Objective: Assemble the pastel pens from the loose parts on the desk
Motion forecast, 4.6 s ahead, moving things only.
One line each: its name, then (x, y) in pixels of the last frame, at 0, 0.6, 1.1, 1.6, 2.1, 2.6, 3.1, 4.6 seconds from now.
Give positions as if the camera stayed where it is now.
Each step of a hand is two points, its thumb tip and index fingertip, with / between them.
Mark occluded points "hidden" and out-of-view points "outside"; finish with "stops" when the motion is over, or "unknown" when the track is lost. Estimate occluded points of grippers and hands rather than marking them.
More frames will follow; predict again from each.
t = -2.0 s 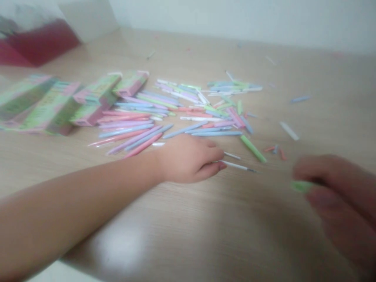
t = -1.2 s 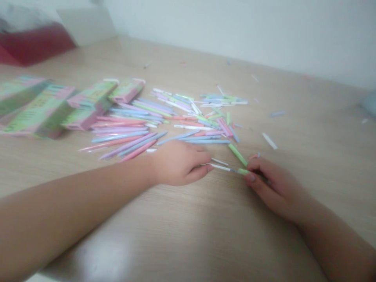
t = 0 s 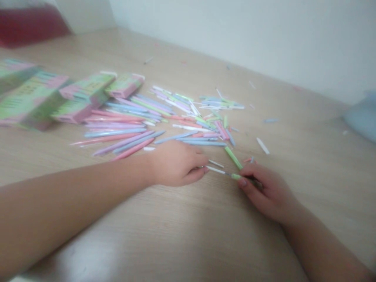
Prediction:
green pen barrel: (238, 178) (237, 180) (228, 177) (224, 178) (226, 176) (222, 174) stops
left hand: (205, 171)/(195, 170) (207, 173)/(198, 171) (208, 176)/(220, 171) (209, 178)/(210, 176) (208, 175)/(209, 174) (208, 173)/(208, 172) (208, 175)/(209, 173) (211, 176)/(208, 175)
right hand: (238, 180)/(240, 184) (231, 181)/(233, 183) (225, 180)/(222, 178) (223, 182)/(222, 181) (225, 185)/(226, 175) (229, 178)/(227, 175) (228, 181)/(226, 181) (227, 179)/(233, 196)

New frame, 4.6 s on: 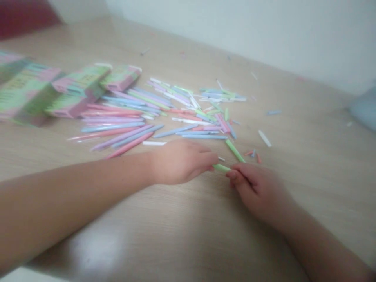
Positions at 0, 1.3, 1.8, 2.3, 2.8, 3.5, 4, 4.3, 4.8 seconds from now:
green pen barrel: (223, 168) (245, 132) (144, 109) (118, 119) stops
bunch of loose pastel pen parts: (189, 105) (189, 105) (189, 105) (173, 96) (177, 107) (177, 105) (175, 106) (176, 107) (212, 127)
left hand: (212, 169)/(209, 168) (223, 168)/(218, 167) unknown
right hand: (228, 172)/(234, 188) (249, 154)/(247, 163) (160, 118)/(166, 122) (157, 85)/(161, 85) (156, 95)/(154, 90) (149, 90)/(151, 86) (142, 89)/(144, 79) (143, 91)/(140, 84) (188, 108)/(177, 108)

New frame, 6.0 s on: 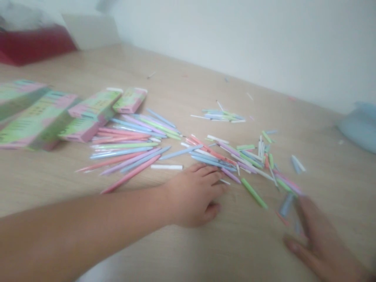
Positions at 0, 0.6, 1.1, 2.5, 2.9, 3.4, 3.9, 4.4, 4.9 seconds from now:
small blue pen tip: hidden hidden hidden (246, 168) (234, 196) (240, 195) (248, 193) (239, 195) (237, 193)
bunch of loose pastel pen parts: (250, 159) (221, 141) (219, 133) (216, 132) stops
green pen tube: (254, 193) (230, 162) hidden hidden hidden hidden hidden hidden hidden
pink pen tube: (290, 185) (284, 174) stops
left hand: (222, 208)/(228, 187) (223, 206)/(226, 185) (224, 205)/(226, 179) (220, 191)/(224, 171) (218, 191)/(219, 174) (219, 197)/(217, 196) (221, 185)/(220, 187) (222, 186)/(222, 190) (222, 186)/(223, 191)
right hand: (286, 232)/(302, 201) (225, 164)/(224, 145) (229, 146)/(222, 137) (239, 169)/(238, 171) (232, 198)/(225, 196) (227, 198)/(220, 199) (237, 190)/(231, 189) (234, 196)/(227, 191) (234, 194)/(228, 188)

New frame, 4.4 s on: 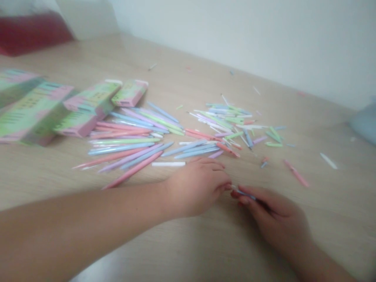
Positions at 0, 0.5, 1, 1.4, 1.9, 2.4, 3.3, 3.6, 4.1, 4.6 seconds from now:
small blue pen tip: (247, 195) (244, 193) (240, 194) (241, 193) (241, 192) (240, 191) (240, 194) (237, 198) (236, 202) (237, 208)
left hand: (228, 185)/(228, 189) (229, 185)/(229, 190) (226, 186)/(227, 190) (228, 186)/(227, 191) (228, 186)/(228, 189) (228, 186)/(228, 189) (229, 188)/(230, 191) (230, 193)/(234, 194) (229, 195)/(230, 193) (228, 197)/(225, 203)
right hand: (241, 196)/(234, 190) (241, 193)/(234, 187) (239, 195)/(230, 193) (241, 195)/(233, 193) (241, 194)/(233, 192) (240, 193)/(232, 191) (244, 198)/(230, 194) (239, 200)/(235, 189) (239, 208)/(227, 201) (237, 211)/(229, 204)

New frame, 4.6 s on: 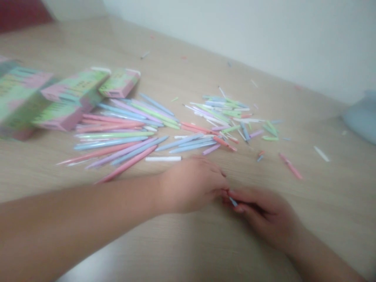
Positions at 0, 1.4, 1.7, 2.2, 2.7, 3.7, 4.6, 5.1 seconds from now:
small blue pen tip: (233, 202) (230, 183) (234, 170) (235, 167) (235, 167) hidden hidden hidden
left hand: (225, 191)/(221, 197) (225, 186)/(217, 188) (223, 180)/(216, 182) (221, 180)/(215, 181) (220, 179)/(215, 180) (217, 175)/(212, 178) (211, 171)/(207, 174) (214, 170)/(211, 173)
right hand: (233, 205)/(225, 198) (237, 185)/(232, 185) (236, 173)/(234, 171) (249, 148)/(245, 144) (251, 149)/(242, 144) (248, 153)/(244, 149) (247, 150)/(243, 150) (229, 171)/(224, 172)

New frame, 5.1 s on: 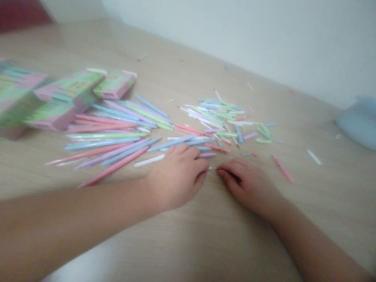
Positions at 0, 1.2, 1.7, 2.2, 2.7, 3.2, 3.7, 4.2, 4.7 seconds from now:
left hand: (206, 172)/(203, 175) (207, 174)/(205, 177) (206, 173)/(204, 172) (206, 174)/(203, 177) (200, 173)/(207, 170) (198, 173)/(204, 171) (200, 171)/(205, 169) (205, 173)/(201, 176) (202, 167)/(199, 171)
right hand: (221, 172)/(217, 173) (221, 174)/(212, 172) (221, 176)/(209, 172) (218, 179)/(209, 176) (219, 179)/(210, 175) (219, 178)/(210, 174) (222, 173)/(214, 166) (216, 180)/(216, 186) (225, 166)/(220, 160)

